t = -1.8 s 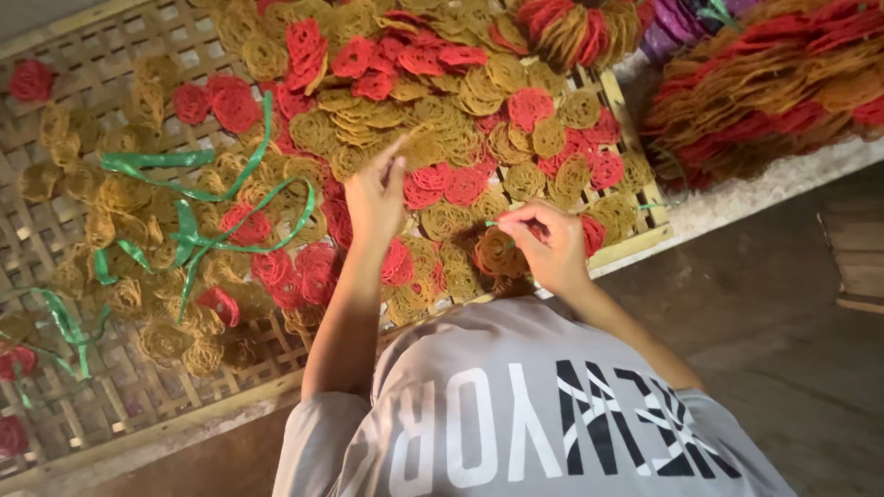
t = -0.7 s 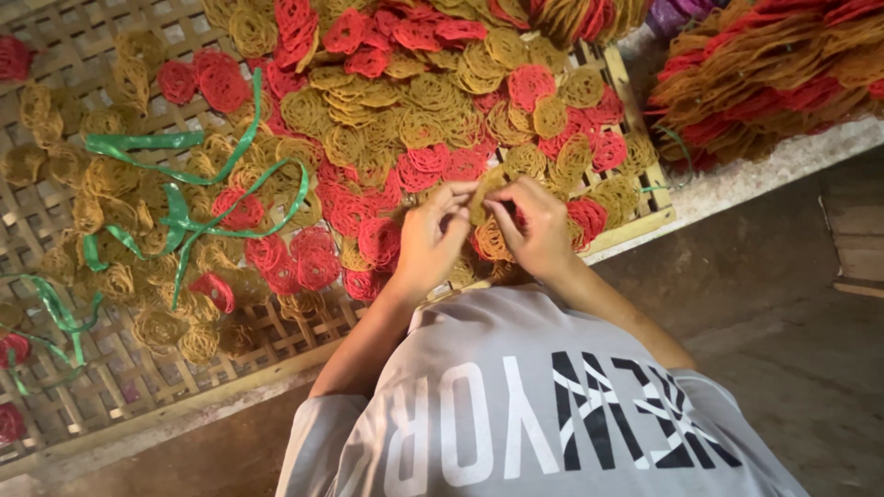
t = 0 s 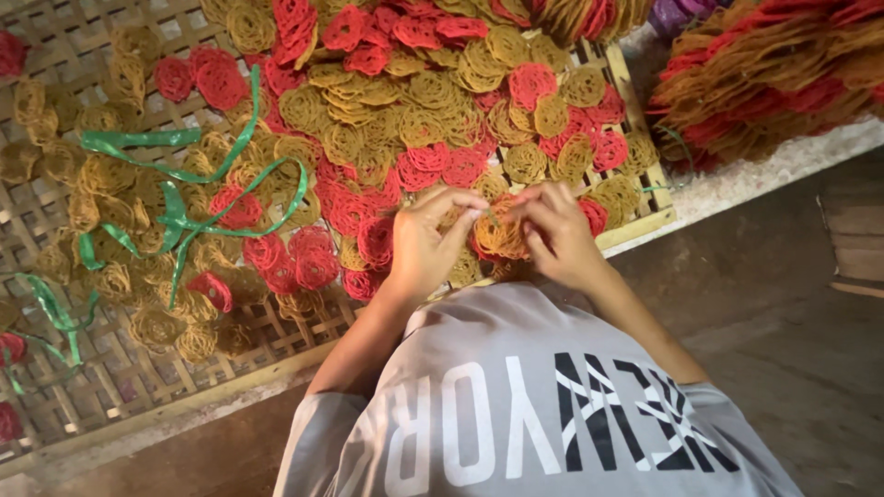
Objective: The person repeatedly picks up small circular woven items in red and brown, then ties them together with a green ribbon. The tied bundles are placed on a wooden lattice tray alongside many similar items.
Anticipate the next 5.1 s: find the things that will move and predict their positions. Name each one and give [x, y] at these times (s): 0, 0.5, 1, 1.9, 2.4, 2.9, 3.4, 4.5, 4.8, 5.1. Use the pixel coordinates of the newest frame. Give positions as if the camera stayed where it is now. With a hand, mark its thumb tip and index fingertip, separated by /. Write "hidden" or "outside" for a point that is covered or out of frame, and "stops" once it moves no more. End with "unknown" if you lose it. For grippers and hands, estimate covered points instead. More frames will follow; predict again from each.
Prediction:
brown woven disc: hidden hidden [417, 116] [472, 183] [479, 184] [485, 196] [495, 228] [491, 231] stops
brown woven disc: hidden hidden hidden hidden hidden hidden hidden [465, 168] [474, 181] [484, 180]
left hand: [476, 211]/[480, 203] [465, 189]/[466, 183] [389, 112]/[387, 101] [457, 184]/[459, 172] [472, 199]/[467, 184] [471, 203]/[476, 190] [474, 211]/[482, 203] [445, 162]/[446, 150] [460, 182]/[461, 167] [470, 193]/[477, 170]
right hand: [529, 228]/[510, 217] [504, 214]/[505, 216] [506, 212]/[509, 214] [489, 201]/[494, 199] [489, 200]/[494, 196] [490, 204]/[499, 202] [526, 209]/[523, 179] [495, 194]/[500, 193] [491, 186]/[496, 184] [492, 186]/[497, 183]

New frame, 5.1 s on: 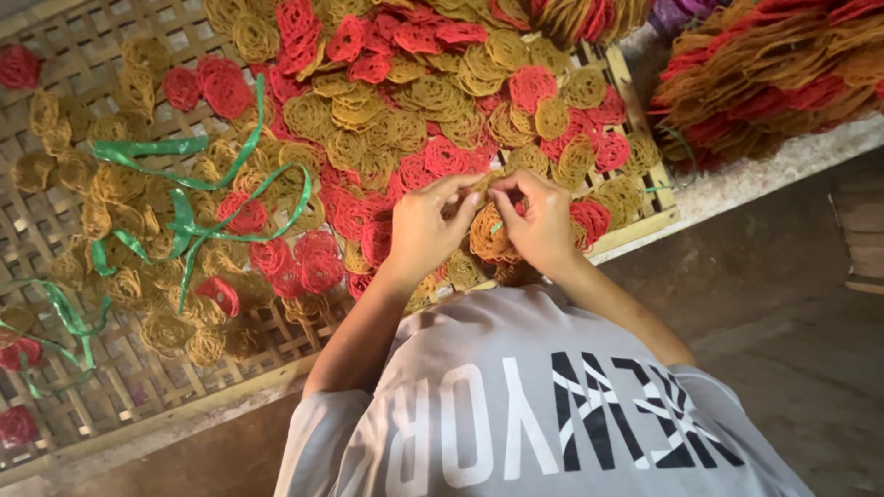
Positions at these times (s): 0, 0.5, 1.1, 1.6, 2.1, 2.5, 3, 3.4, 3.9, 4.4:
brown woven disc: [485, 185] [489, 217] [485, 228] [492, 234] hidden hidden hidden hidden hidden hidden
red woven disc: hidden hidden hidden hidden [456, 210] [467, 210] [486, 226] [488, 236] [500, 240] [488, 240]
red woven disc: hidden hidden hidden hidden hidden hidden [443, 163] [443, 163] [463, 176] [469, 185]
left hand: [471, 198]/[478, 175] [479, 202]/[480, 195] [450, 195]/[444, 176] [382, 237]/[386, 216] [439, 206]/[454, 185] [459, 212]/[468, 185] [473, 225]/[484, 217] [472, 223]/[477, 218] [443, 170]/[448, 146] [451, 191]/[455, 176]
right hand: [493, 191]/[498, 187] [501, 204]/[496, 194] [489, 222]/[490, 217] [514, 204]/[514, 206] [489, 221]/[482, 209] [480, 220]/[489, 216] [494, 218]/[496, 210] [504, 228]/[498, 201] [510, 209]/[503, 206] [485, 205]/[492, 204]

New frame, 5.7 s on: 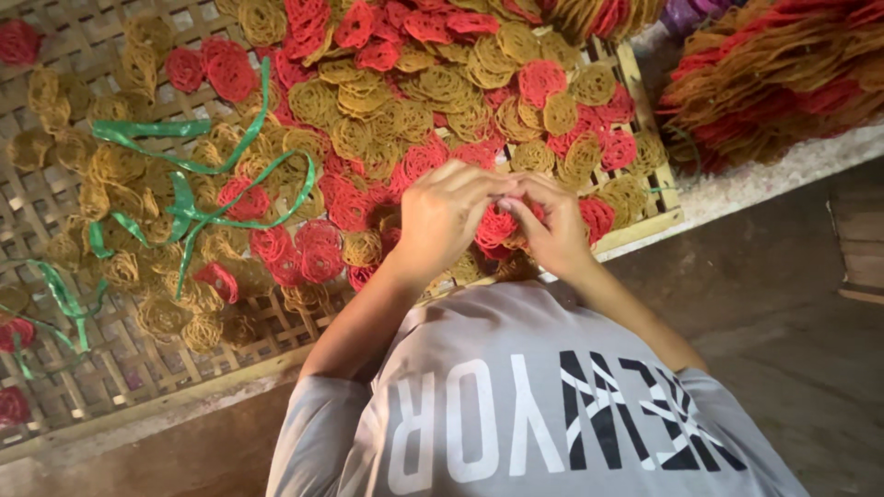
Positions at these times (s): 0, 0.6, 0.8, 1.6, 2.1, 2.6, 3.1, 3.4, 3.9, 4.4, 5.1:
bundle of red and brown discs on green ribbon: [504, 231] [512, 229] [507, 234] [499, 232] [505, 234] [563, 226] [612, 199] [634, 173] [571, 195] [550, 203] [610, 191]
red woven disc: [474, 157] [473, 162] [479, 160] [486, 173] [494, 200] [509, 220] [579, 195] [589, 175] [499, 206] [493, 204] hidden
left hand: [487, 196]/[505, 184] [466, 184]/[464, 145] [467, 165]/[462, 146] [475, 186]/[473, 158] [481, 202]/[486, 184] [478, 211]/[476, 209] [657, 144]/[600, 168] [633, 129]/[589, 150] [395, 192]/[376, 192] [460, 208]/[445, 198] [441, 172]/[445, 149]
right hand: [506, 202]/[501, 197] [521, 199]/[516, 195] [513, 202]/[508, 202] [496, 196]/[505, 198] [497, 206]/[502, 203] [674, 175]/[705, 173] [697, 154]/[662, 169] [727, 140]/[690, 164] [675, 133]/[662, 167] [612, 174]/[603, 159] [502, 198]/[504, 198]

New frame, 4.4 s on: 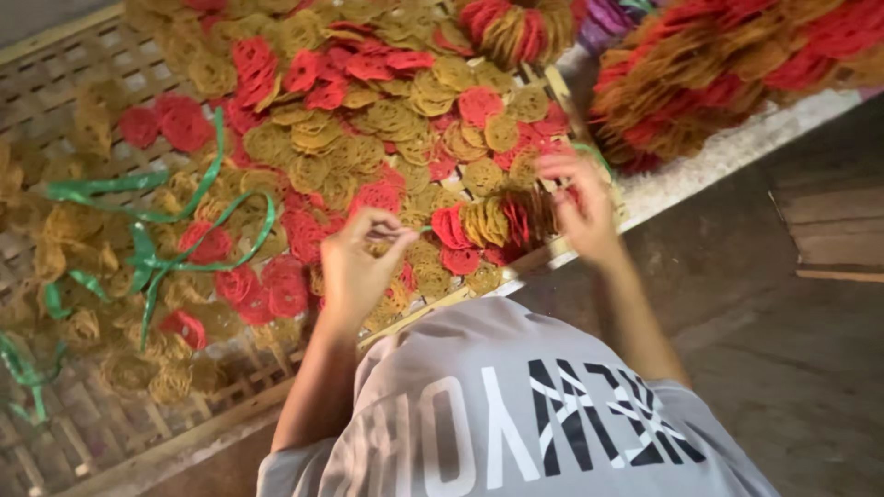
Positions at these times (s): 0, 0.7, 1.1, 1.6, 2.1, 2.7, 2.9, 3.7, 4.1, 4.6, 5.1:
bundle of red and brown discs on green ribbon: [497, 221] [554, 205] [565, 210] [554, 204] [549, 204] stops
brown woven disc: hidden hidden [404, 154] [427, 210] [429, 235] hidden hidden hidden hidden hidden hidden
brown woven disc: hidden hidden hidden hidden hidden hidden [429, 219] [432, 221] [435, 228] [468, 224] [461, 242]
left hand: [413, 232]/[398, 224] [398, 200]/[399, 178] [382, 174]/[377, 151] [415, 220]/[412, 210] [422, 233]/[430, 218] [442, 226]/[447, 213] [428, 246]/[418, 203] [414, 225]/[422, 211] [426, 235]/[438, 215] [423, 217]/[431, 208] [443, 275]/[432, 232]
right hand: [552, 189]/[542, 176] [456, 219]/[458, 219] [457, 221]/[461, 221] [441, 227]/[447, 221] [439, 232]/[441, 211] [456, 225]/[455, 225] [471, 220]/[469, 223] [442, 237]/[445, 231] [446, 232]/[444, 204] [489, 227]/[477, 221] [479, 232]/[475, 227]

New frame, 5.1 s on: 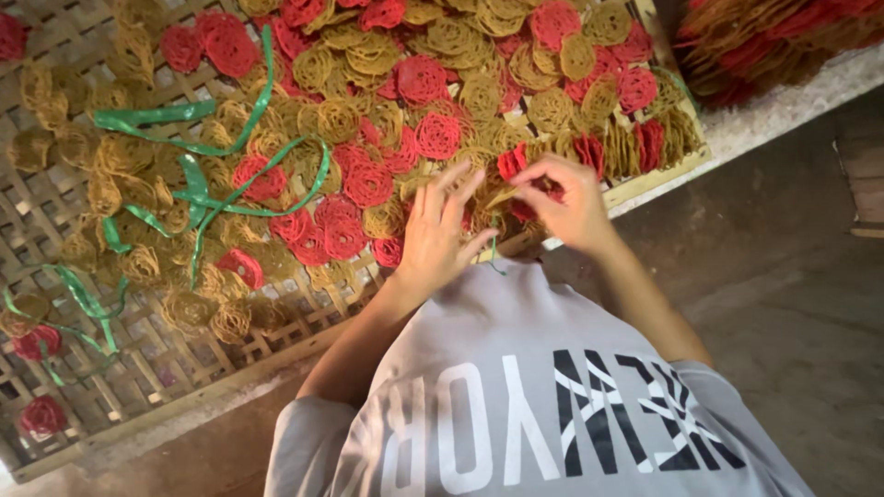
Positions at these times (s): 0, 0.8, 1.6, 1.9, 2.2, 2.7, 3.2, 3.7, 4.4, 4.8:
brown woven disc: hidden [458, 169] [479, 185] [495, 188] hidden hidden hidden hidden hidden hidden
brown woven disc: hidden hidden hidden hidden hidden [429, 192] [468, 181] [490, 201] [510, 170] hidden
left hand: [479, 234]/[470, 187] [441, 173]/[451, 162] [455, 188]/[482, 171] [479, 188]/[488, 179] [494, 181]/[496, 164] [451, 236]/[453, 206] [450, 176]/[465, 154] [473, 195]/[478, 183] [492, 231]/[483, 203] [462, 200]/[471, 194]
right hand: [521, 188]/[517, 181] [495, 190]/[495, 191] [488, 192]/[484, 192] [530, 181]/[518, 151] [508, 180]/[505, 178] [511, 184]/[509, 179] [478, 204]/[483, 199] [494, 189]/[487, 167] [530, 179]/[527, 181] [507, 186]/[504, 179]

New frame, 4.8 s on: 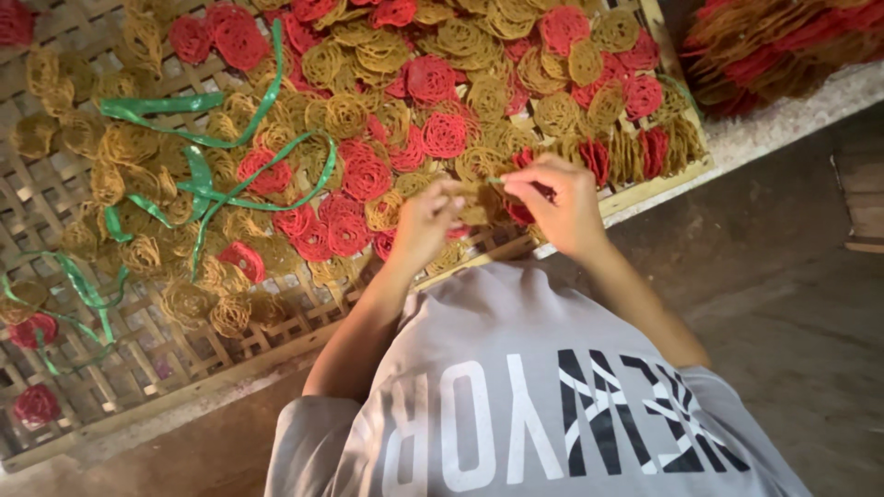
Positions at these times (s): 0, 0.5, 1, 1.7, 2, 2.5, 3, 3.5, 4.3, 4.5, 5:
brown woven disc: [474, 204] [464, 185] [476, 189] hidden hidden hidden hidden hidden hidden hidden hidden
brown woven disc: hidden hidden hidden hidden [481, 156] [466, 146] [489, 156] [489, 154] [506, 153] [492, 185] [513, 183]
left hand: [463, 198]/[472, 192] [449, 185]/[456, 170] [462, 201]/[478, 178] [490, 176]/[475, 169] [458, 183]/[490, 155] [449, 159]/[458, 150] [475, 186]/[467, 160] [475, 178]/[474, 147] [478, 160]/[476, 152] [489, 166]/[487, 160] [468, 182]/[474, 161]
right hand: [511, 185]/[508, 177] [490, 196]/[494, 189] [489, 194]/[502, 190] [506, 185]/[499, 171] [528, 170]/[528, 170] [506, 177]/[511, 173] [501, 177]/[506, 170] [500, 182]/[500, 174] [528, 173]/[523, 157] [510, 181]/[508, 153] [534, 163]/[532, 162]

